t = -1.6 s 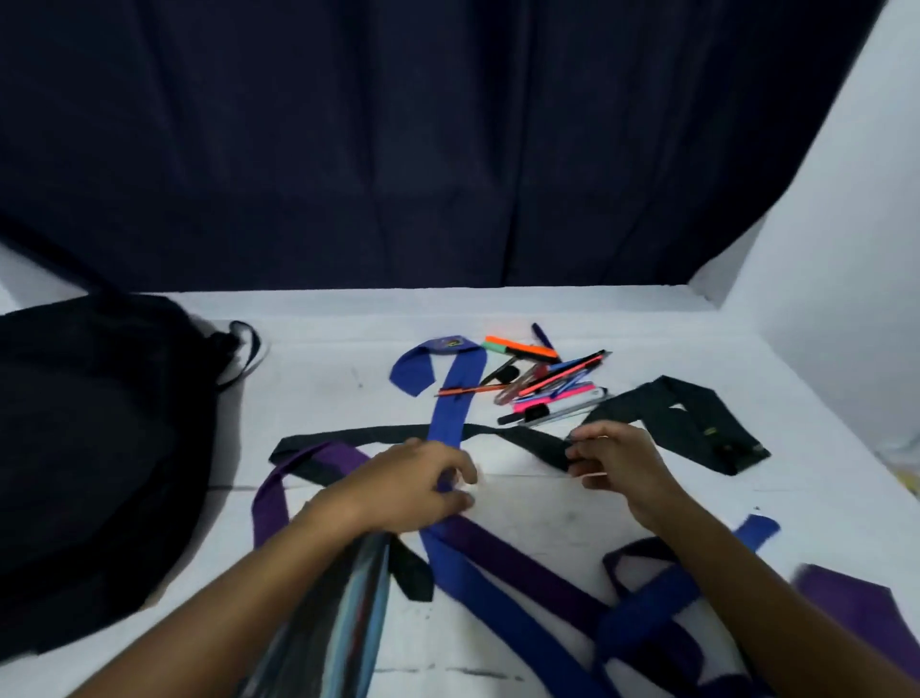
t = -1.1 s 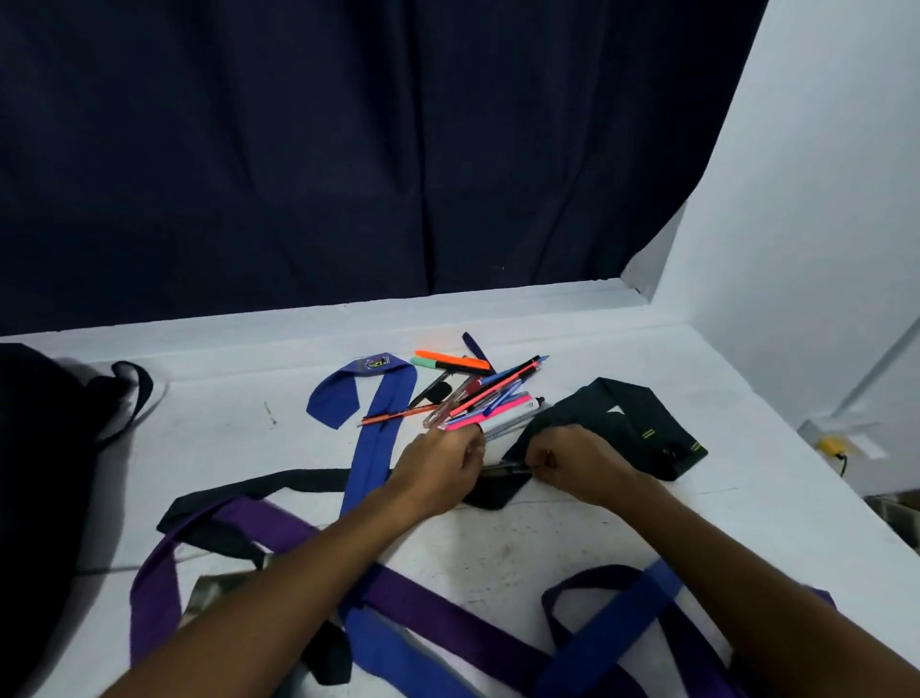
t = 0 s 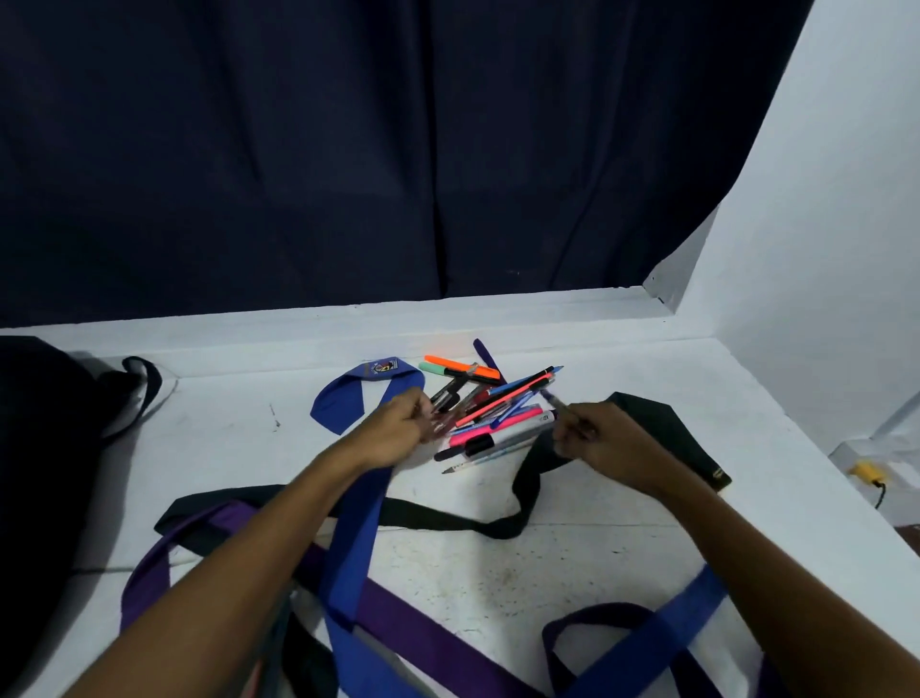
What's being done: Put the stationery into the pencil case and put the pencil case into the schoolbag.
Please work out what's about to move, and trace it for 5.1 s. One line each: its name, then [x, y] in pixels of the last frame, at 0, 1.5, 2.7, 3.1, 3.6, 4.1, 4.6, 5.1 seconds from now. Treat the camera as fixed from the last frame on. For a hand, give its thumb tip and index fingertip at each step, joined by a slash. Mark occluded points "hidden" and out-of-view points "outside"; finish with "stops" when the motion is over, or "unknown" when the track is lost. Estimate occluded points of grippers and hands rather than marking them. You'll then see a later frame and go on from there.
translucent pencil case with blue zipper: [266, 662] [266, 662] [266, 662] [266, 662] outside outside outside outside
white marker with black cap: [506, 433] [401, 369] [431, 406] [379, 424] [323, 563] outside outside hidden
clear pen with dark cap: hidden [323, 310] [408, 401] [358, 418] [301, 573] outside hidden hidden
gold-tinted pen: [568, 413] [501, 390] [450, 393] [410, 403] [344, 558] outside hidden hidden
slim white pen: [489, 456] [510, 405] [417, 465] [369, 460] [341, 591] outside hidden hidden
left hand: [423, 424]/[425, 423] [353, 340]/[349, 333] [400, 428]/[423, 423] [291, 427]/[331, 424] outside/[246, 694] outside/[151, 638] outside/[114, 642] outside/[202, 694]
right hand: [562, 446]/[558, 445] [504, 385]/[495, 392] [400, 391]/[394, 398] [362, 385]/[351, 386] [279, 557]/[272, 564] outside outside [310, 596]/[296, 615]

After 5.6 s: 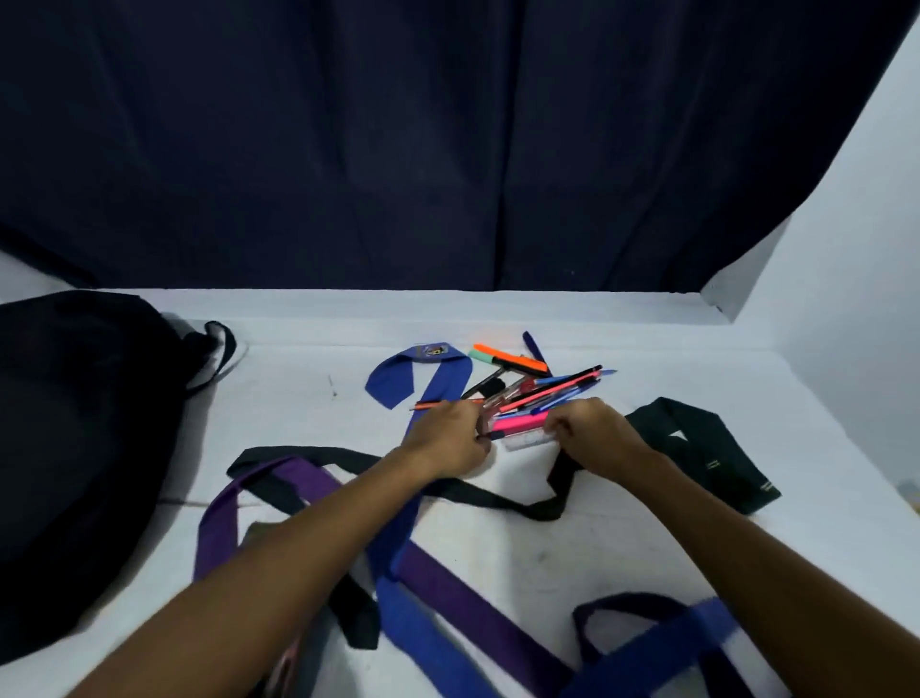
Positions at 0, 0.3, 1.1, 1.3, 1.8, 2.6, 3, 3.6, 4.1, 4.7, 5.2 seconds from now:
translucent pencil case with blue zipper: [295, 648] [295, 648] [295, 648] [295, 648] [295, 648] [295, 648] [295, 648] [295, 648] [249, 680] [208, 672] [187, 664]
small clear ruler: [528, 439] [539, 440] [593, 364] [586, 362] [568, 357] [561, 375] [534, 391] [473, 442] [437, 689] [216, 673] [175, 671]
purple pencil with dark cap: [510, 430] [520, 427] [431, 381] [445, 404] [448, 420] [499, 385] [507, 368] [438, 425] outside outside outside
pink highlighter: [520, 422] [520, 422] [520, 422] [520, 422] [520, 422] [547, 373] [523, 378] [460, 432] [431, 668] [236, 650] [204, 626]
dark blue pen: hidden [558, 397] [558, 397] [558, 397] [560, 374] [541, 377] [520, 359] [447, 450] outside outside outside
left hand: [485, 439]/[483, 436] [496, 436]/[496, 434] [518, 385]/[517, 373] [534, 424]/[524, 400] [523, 414]/[522, 410] [480, 331]/[497, 331] [464, 326]/[491, 352] [343, 445]/[352, 446] outside/[275, 611] outside/[203, 571] outside/[187, 564]
right hand: [562, 425]/[553, 433] [550, 443]/[550, 443] [595, 386]/[586, 375] [564, 398]/[551, 398] [572, 365]/[569, 365] [517, 346]/[513, 353] [496, 344]/[488, 353] [422, 410]/[408, 398] outside [209, 621]/[178, 598] [195, 582]/[165, 599]

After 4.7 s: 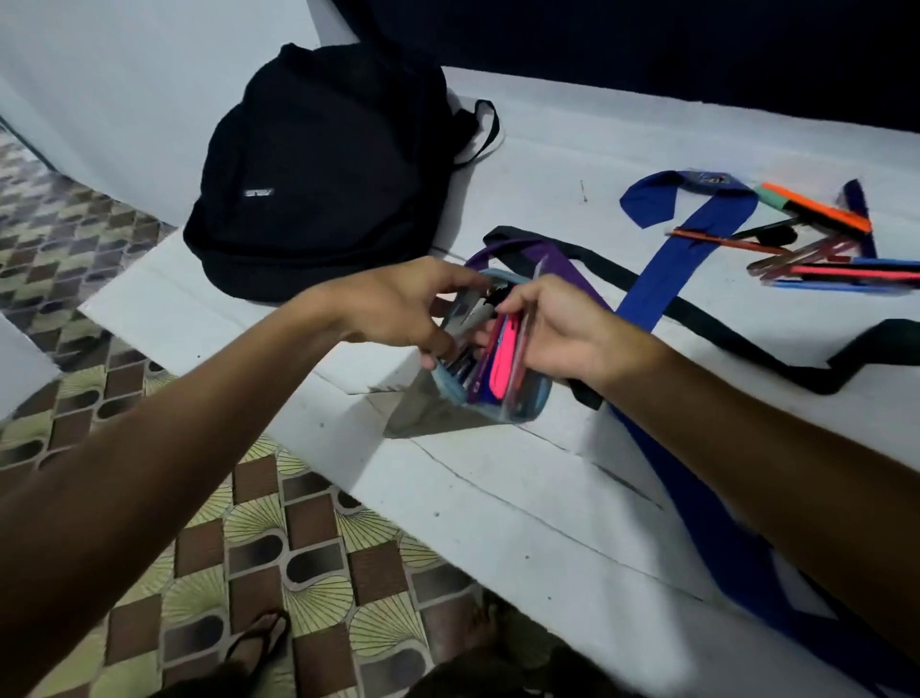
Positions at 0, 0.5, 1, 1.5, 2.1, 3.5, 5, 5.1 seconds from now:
translucent pencil case with blue zipper: [471, 367] [461, 357] [465, 357] [468, 359] [467, 357] [453, 352] [487, 298] [487, 298]
small clear ruler: [523, 345] [505, 334] [520, 326] [480, 343] [488, 343] hidden hidden hidden
purple pencil with dark cap: [484, 360] [467, 341] [488, 363] [496, 373] [496, 358] hidden hidden hidden
pink highlighter: [503, 355] [478, 329] [478, 342] [479, 353] [481, 365] [475, 338] hidden hidden
dark blue pen: [482, 374] [489, 353] [495, 333] hidden hidden hidden hidden hidden
orange-brown pencil: [726, 242] [726, 242] [726, 242] [726, 242] [726, 242] [726, 242] [726, 242] [752, 243]
neon coral pencil: [855, 272] [855, 272] [855, 272] [855, 272] [855, 272] [855, 272] [855, 272] [834, 274]
blue pencil with red end: [870, 262] [870, 262] [870, 262] [870, 262] [870, 262] [870, 262] [870, 262] [910, 275]
left hand: [447, 359]/[493, 288] [436, 353]/[482, 279] [439, 356]/[485, 280] [442, 357]/[487, 277] [442, 354]/[485, 279] [432, 356]/[483, 278] [749, 237]/[730, 246] [750, 236]/[726, 239]
right hand: [501, 321]/[476, 299] [485, 295]/[468, 295] [503, 265]/[493, 302] [478, 297]/[478, 306] [516, 335]/[520, 359] [458, 320]/[457, 324] [854, 305]/[835, 290] [851, 300]/[835, 281]

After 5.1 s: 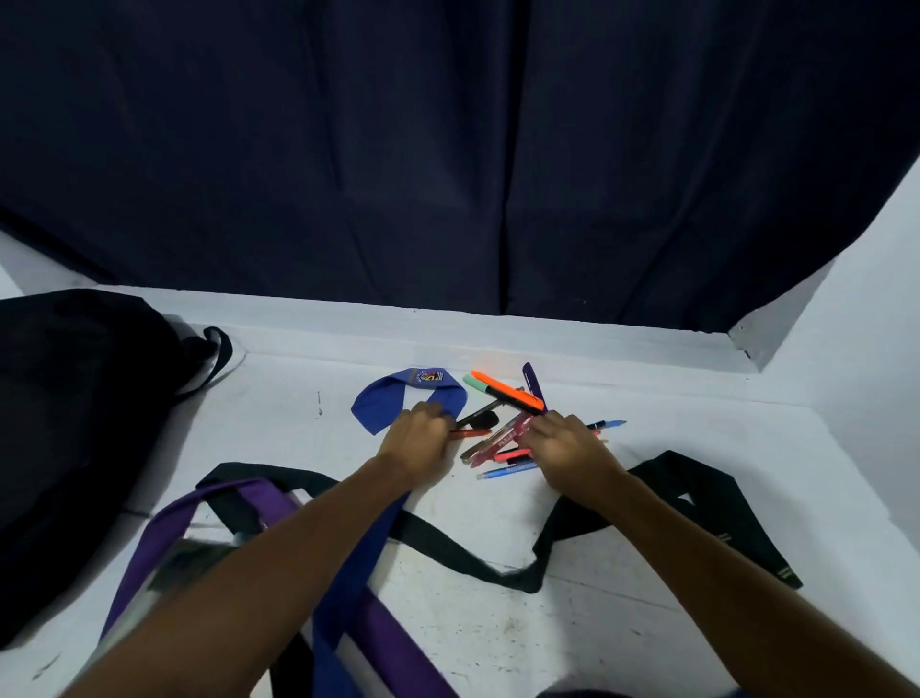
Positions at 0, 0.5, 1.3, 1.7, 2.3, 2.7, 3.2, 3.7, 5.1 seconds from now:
translucent pencil case with blue zipper: [172, 583] [172, 583] [172, 583] [172, 583] [172, 583] [172, 583] [172, 583] outside outside
orange-brown pencil: [463, 433] [472, 426] [405, 433] [420, 470] [440, 407] [433, 404] [441, 440] outside hidden
neon coral pencil: [525, 453] [585, 434] [539, 438] [461, 456] [438, 440] [425, 432] [423, 460] outside [58, 678]
blue pencil with red end: [589, 427] [570, 439] [548, 427] [493, 436] [486, 408] [475, 403] [476, 419] [321, 675] [191, 684]
left hand: [457, 429]/[445, 432] [482, 438]/[474, 445] [417, 431]/[432, 429] [444, 453]/[458, 443] [370, 405]/[436, 418] [381, 420]/[438, 433] [413, 453]/[433, 481] outside/[185, 685] outside/[113, 632]
right hand: [550, 468]/[532, 455] [545, 446]/[544, 440] [510, 375]/[521, 399] [438, 400]/[439, 413] [451, 374]/[445, 359] [435, 375]/[426, 367] [452, 372]/[439, 406] outside [143, 670]/[161, 633]

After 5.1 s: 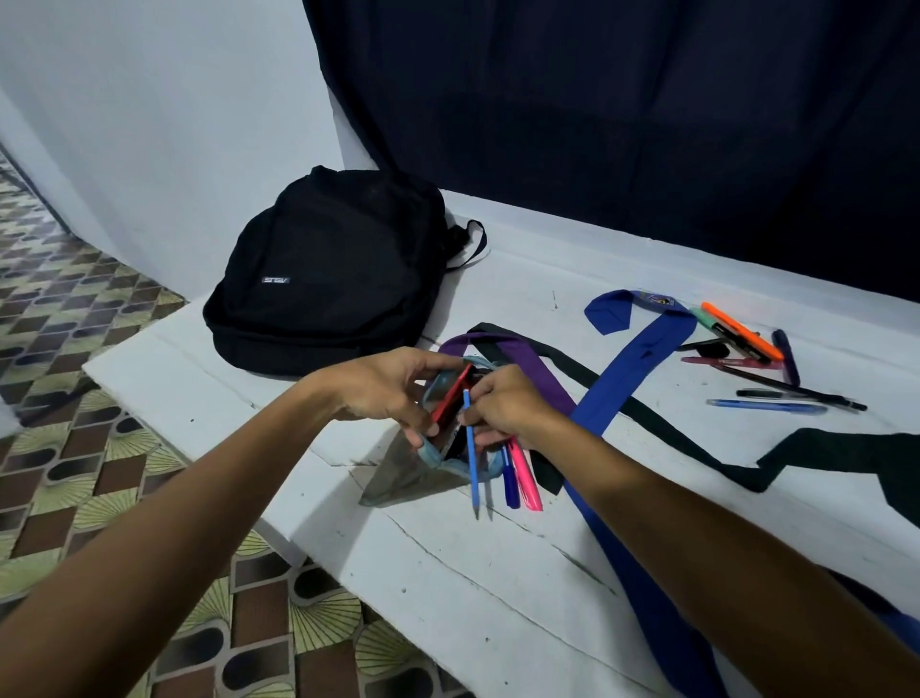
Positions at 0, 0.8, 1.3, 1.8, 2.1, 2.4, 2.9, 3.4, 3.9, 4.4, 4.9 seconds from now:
translucent pencil case with blue zipper: [434, 443] [442, 436] [442, 437] [436, 435] [439, 434] [439, 433] [434, 432] [440, 430] [479, 386] stops
pink highlighter: [525, 475] [525, 475] [502, 438] [445, 392] hidden hidden hidden hidden hidden hidden hidden
dark blue pen: [509, 475] [509, 475] [509, 475] [509, 475] [499, 453] [498, 437] [437, 391] hidden hidden hidden hidden
light blue pen: [766, 406] [766, 406] [766, 406] [766, 406] [766, 406] [766, 406] [766, 406] [766, 406] [766, 406] [767, 403] [715, 325]
black pencil: [791, 387] [791, 387] [791, 387] [791, 387] [791, 387] [791, 387] [791, 387] [791, 387] [791, 387] [771, 380] [813, 399]
left hand: [433, 441]/[482, 380] [432, 442]/[476, 381] [434, 442]/[474, 381] [429, 439]/[469, 373] [434, 437]/[473, 377] [432, 437]/[471, 374] [420, 434]/[460, 359] [434, 437]/[473, 369] [636, 387]/[642, 376] [737, 405]/[733, 404] [662, 346]/[672, 343]
right hand: [464, 422]/[467, 408] [524, 405]/[524, 414] [489, 431]/[503, 441] [467, 394]/[460, 397] [491, 444]/[510, 451] [497, 433]/[507, 442] [433, 389]/[445, 398] [509, 399]/[509, 406] [766, 397]/[755, 399] [812, 401]/[787, 387] [862, 416]/[853, 412]

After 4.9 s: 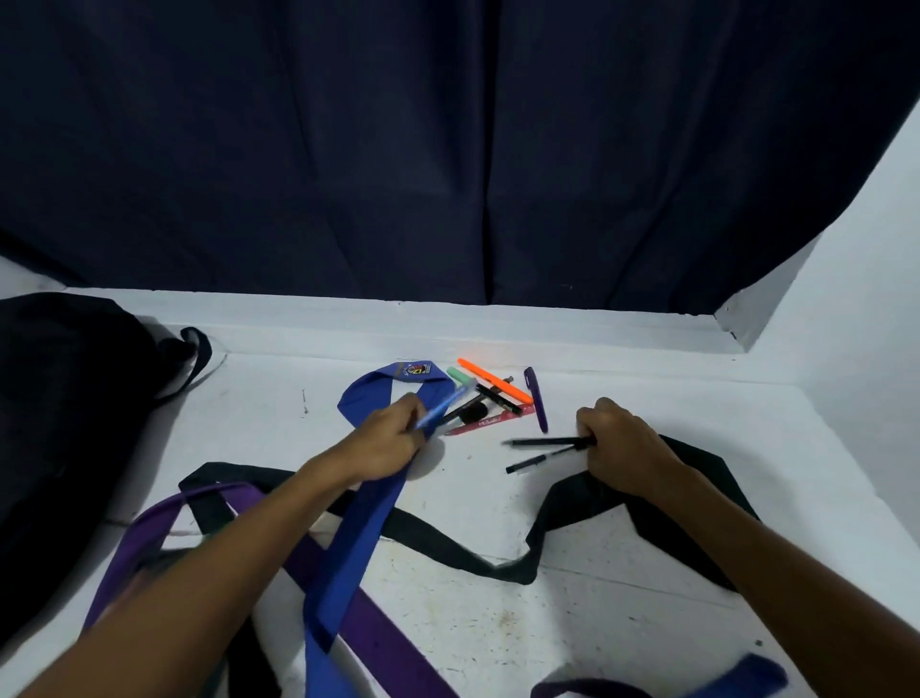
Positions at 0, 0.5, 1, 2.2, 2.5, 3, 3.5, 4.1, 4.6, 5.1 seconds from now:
translucent pencil case with blue zipper: [158, 583] [158, 583] [158, 583] [158, 583] [158, 583] outside outside outside outside [38, 678]
light blue pen: [443, 407] [511, 409] [439, 377] [454, 381] [333, 497] outside hidden hidden hidden hidden
black pencil: [561, 442] [545, 371] [576, 363] [502, 351] [384, 458] [210, 685] outside hidden hidden hidden
dark purple pen: [536, 399] [537, 401] [559, 393] [480, 397] [396, 499] outside outside hidden hidden hidden
translucent pink pen: [492, 420] [510, 418] [469, 385] [470, 390] [375, 486] outside outside hidden hidden hidden
left hand: [412, 435]/[416, 432] [492, 415]/[487, 412] [455, 413]/[454, 405] [396, 384]/[456, 393] [258, 528]/[250, 525] outside/[143, 646] outside/[59, 612] outside/[36, 599] outside/[14, 605] outside/[3, 594]
right hand: [599, 446]/[591, 446] [543, 404]/[548, 409] [546, 405]/[535, 399] [435, 390]/[430, 383] [349, 521]/[346, 509] outside outside [40, 695]/outside [154, 637]/[138, 640] [151, 579]/[124, 584]

